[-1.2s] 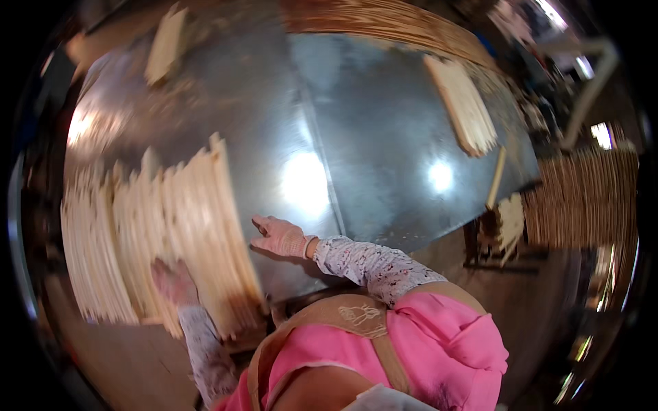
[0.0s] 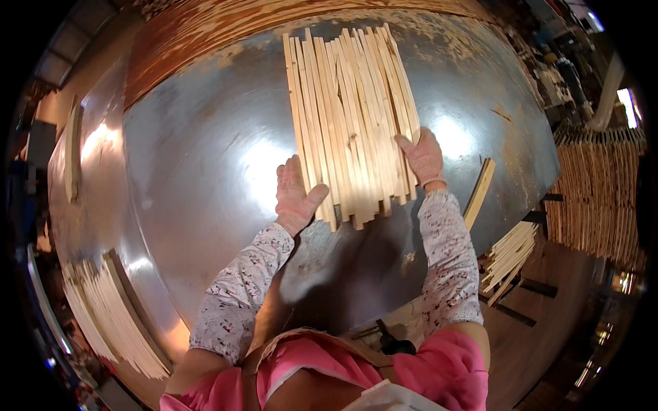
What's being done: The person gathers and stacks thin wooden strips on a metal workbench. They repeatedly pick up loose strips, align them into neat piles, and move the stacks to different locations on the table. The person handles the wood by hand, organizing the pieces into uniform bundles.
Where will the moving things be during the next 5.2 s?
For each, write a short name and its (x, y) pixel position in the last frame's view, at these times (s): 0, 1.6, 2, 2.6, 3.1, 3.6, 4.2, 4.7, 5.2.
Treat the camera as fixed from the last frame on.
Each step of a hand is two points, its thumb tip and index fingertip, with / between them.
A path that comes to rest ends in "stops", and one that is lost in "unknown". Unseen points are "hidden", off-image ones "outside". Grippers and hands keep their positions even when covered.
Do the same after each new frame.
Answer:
bundle of pale wooden strips: (352, 125) (191, 371) outside outside outside outside hidden hidden outside
single pale wooden strip: (479, 193) (479, 193) (479, 193) (479, 193) (479, 193) (479, 193) (479, 193) (453, 197) (175, 410)
left hand: (328, 190)/(295, 161) (209, 368)/(182, 358) outside outside outside outside (183, 396)/(175, 399) (222, 346)/(203, 333) (191, 402)/(189, 397)
right hand: (397, 138)/(416, 133) (213, 297)/(198, 282) (180, 408)/(166, 397) outside/(210, 405) (217, 402)/(208, 393) outside (351, 299)/(372, 281) (419, 258)/(430, 246) (243, 392)/(224, 381)

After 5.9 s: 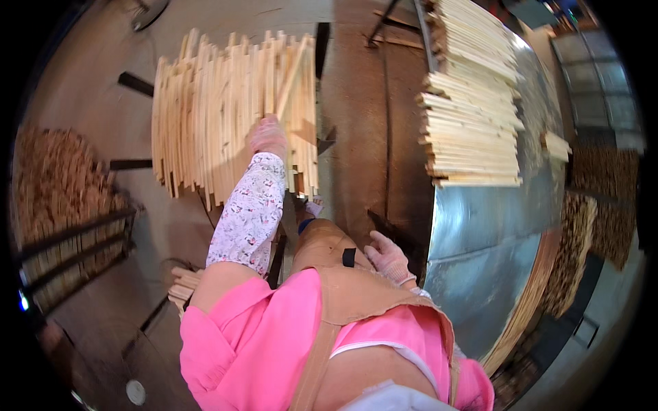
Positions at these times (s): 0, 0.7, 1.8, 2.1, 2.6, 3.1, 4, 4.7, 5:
left hand: (277, 127)/(271, 123) (197, 139)/(188, 139) (241, 196)/(254, 187) (248, 194)/(265, 182) (295, 181)/(309, 183) (293, 217)/(295, 207) (401, 274)/(398, 269) (394, 364)/(409, 364) (394, 381)/(407, 382)
right hand: (367, 248)/(374, 235) (363, 242)/(370, 231) (374, 254)/(382, 242) (373, 262)/(381, 250) (379, 276)/(386, 270) (385, 291)/(388, 285) (403, 323)/(402, 318) (352, 354)/(348, 351) (340, 337)/(337, 336)

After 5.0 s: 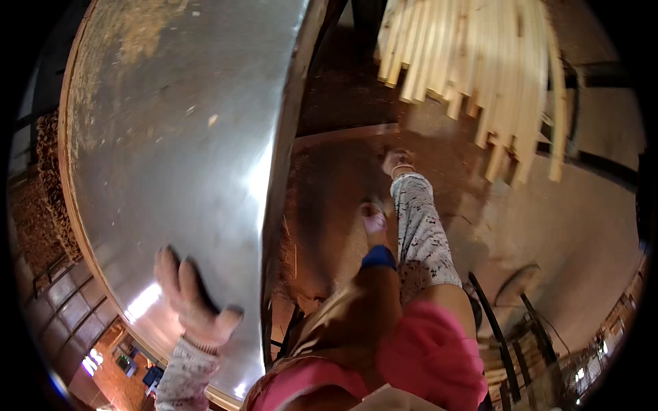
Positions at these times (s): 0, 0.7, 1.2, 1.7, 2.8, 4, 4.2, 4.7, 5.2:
single pale wooden strip: (344, 134) (363, 207) (472, 259) (146, 247) (68, 83) (86, 31) (55, 132) hidden (80, 225)
pair of pale wooden strips: hidden hidden hidden hidden hidden (70, 112) (98, 192) (100, 193) (116, 300)
left hand: (237, 308)/(183, 257) (244, 314)/(205, 278) (243, 287)/(204, 251) (74, 181)/(66, 186) (97, 10)/(95, 14) (93, 156)/(93, 168) (134, 216)/(136, 225) (145, 218)/(138, 231) (151, 294)/(158, 296)
right hand: (379, 154)/(386, 147) (377, 215)/(386, 207) (463, 320)/(470, 312) (242, 206)/(248, 176) (110, 74)/(130, 53) (89, 50)/(100, 41) (75, 116)/(83, 106) outside (98, 192)/(107, 183)

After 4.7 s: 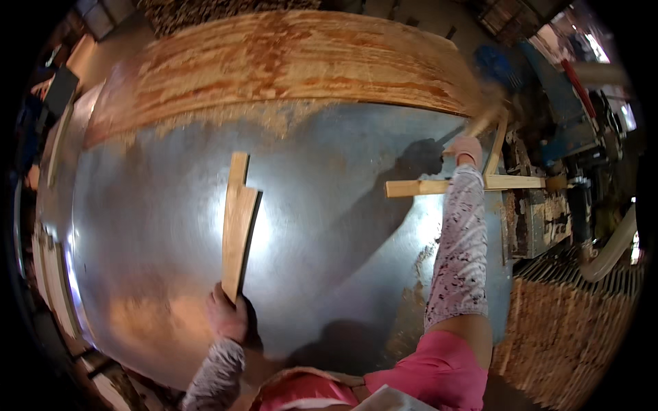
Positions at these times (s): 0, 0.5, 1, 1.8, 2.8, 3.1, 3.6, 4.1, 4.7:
single pale wooden strip: (476, 127) (192, 188) (279, 231) (224, 293) hidden hidden hidden hidden hidden
pair of pale wooden strips: (237, 228) (148, 279) (168, 317) (217, 310) (272, 259) stops
pair of pale wooden strips: (447, 187) (447, 187) (447, 187) (447, 187) (472, 172) (446, 146) (378, 197) (271, 306) (271, 306)
single pale wooden strip: hidden hidden (493, 246) (469, 251) (412, 307) (505, 230) (478, 204) (471, 217) (454, 256)
single pale wooden strip: (497, 144) (497, 144) (497, 144) (497, 144) (497, 144) (497, 144) (497, 144) (497, 144) (476, 140)
single pale wooden strip: hidden hidden hidden hidden (553, 215) (553, 215) (510, 212) (430, 262) (430, 262)
single pale wooden strip: hidden hidden hidden hidden hidden hidden (530, 181) (530, 181) (489, 158)
left hand: (240, 299)/(219, 282) (171, 303)/(166, 299) (188, 321)/(186, 316) (244, 333)/(232, 314) (419, 183)/(420, 155) (407, 170)/(398, 148) (341, 264)/(329, 243) (457, 248)/(470, 216) (443, 168)/(440, 151)
right hand: (456, 137)/(462, 140) (239, 228)/(247, 227) (298, 295)/(313, 292) (414, 256)/(442, 253) (419, 341)/(425, 334) (480, 269)/(480, 275) (440, 258)/(446, 259) (430, 274)/(438, 274) (446, 304)/(450, 301)

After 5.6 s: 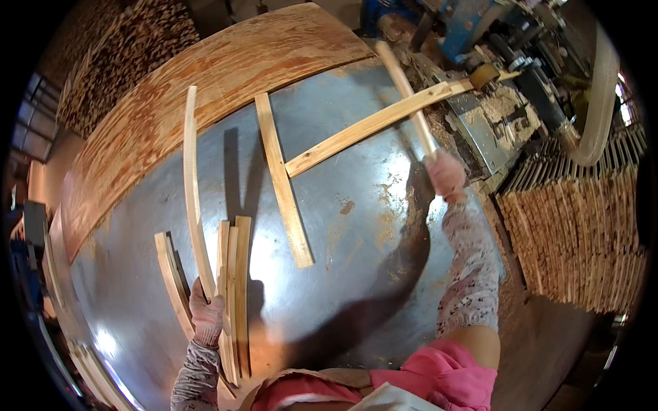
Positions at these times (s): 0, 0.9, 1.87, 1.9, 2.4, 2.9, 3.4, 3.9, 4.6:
single pale wooden strip: (408, 101) (242, 309) (185, 363) (181, 361) (157, 365) (140, 361) (140, 377) stops
single pale wooden strip: (194, 195) (162, 368) (164, 365) (163, 365) (159, 377) (135, 370) (135, 388) stops
single pale wooden strip: hidden hidden hidden hidden (183, 337) (183, 337) (189, 321) (151, 374) (152, 365)
left hand: (215, 294)/(206, 272) (186, 374)/(196, 358) (163, 349)/(161, 338) (159, 346)/(159, 336) (159, 359)/(162, 350) (158, 375)/(149, 371) (160, 379)/(145, 370) (157, 394)/(148, 383) (168, 390)/(150, 376)
right hand: (427, 158)/(436, 161) (293, 346)/(284, 319) (215, 390)/(216, 368) (215, 390)/(215, 368) (188, 396)/(187, 371) (175, 361)/(173, 342) (206, 332)/(216, 319) (161, 369)/(141, 357) (184, 359)/(187, 345)

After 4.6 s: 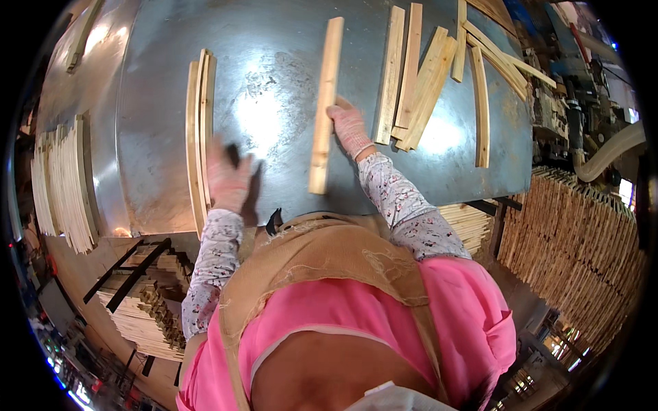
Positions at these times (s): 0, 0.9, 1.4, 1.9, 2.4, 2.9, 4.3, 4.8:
single pale wooden strip: (326, 105) (334, 92) (331, 82) (334, 86) (338, 84) (342, 90) (334, 97) (334, 97)
single pale wooden strip: (209, 128) (209, 128) (209, 128) (209, 128) (209, 128) (209, 128) (220, 113) (220, 117)
single pale wooden strip: (391, 75) (378, 94) (358, 104) (357, 104) (353, 107) (351, 109) (342, 113) (342, 113)
pinkish wooden strip: (410, 67) (410, 67) (408, 81) (348, 106) (348, 110) stops
left hand: (255, 156)/(221, 135) (334, 133)/(314, 115) (329, 124)/(313, 109) (342, 136)/(311, 110) (350, 141)/(312, 109) (357, 139)/(319, 105) (239, 169)/(213, 163) (226, 182)/(206, 162)
right hand: (329, 109)/(331, 100) (351, 142)/(357, 133) (385, 121)/(395, 107) (413, 107)/(429, 93) (397, 117)/(409, 110) (375, 156)/(374, 145) (438, 152)/(442, 140) (365, 146)/(365, 131)

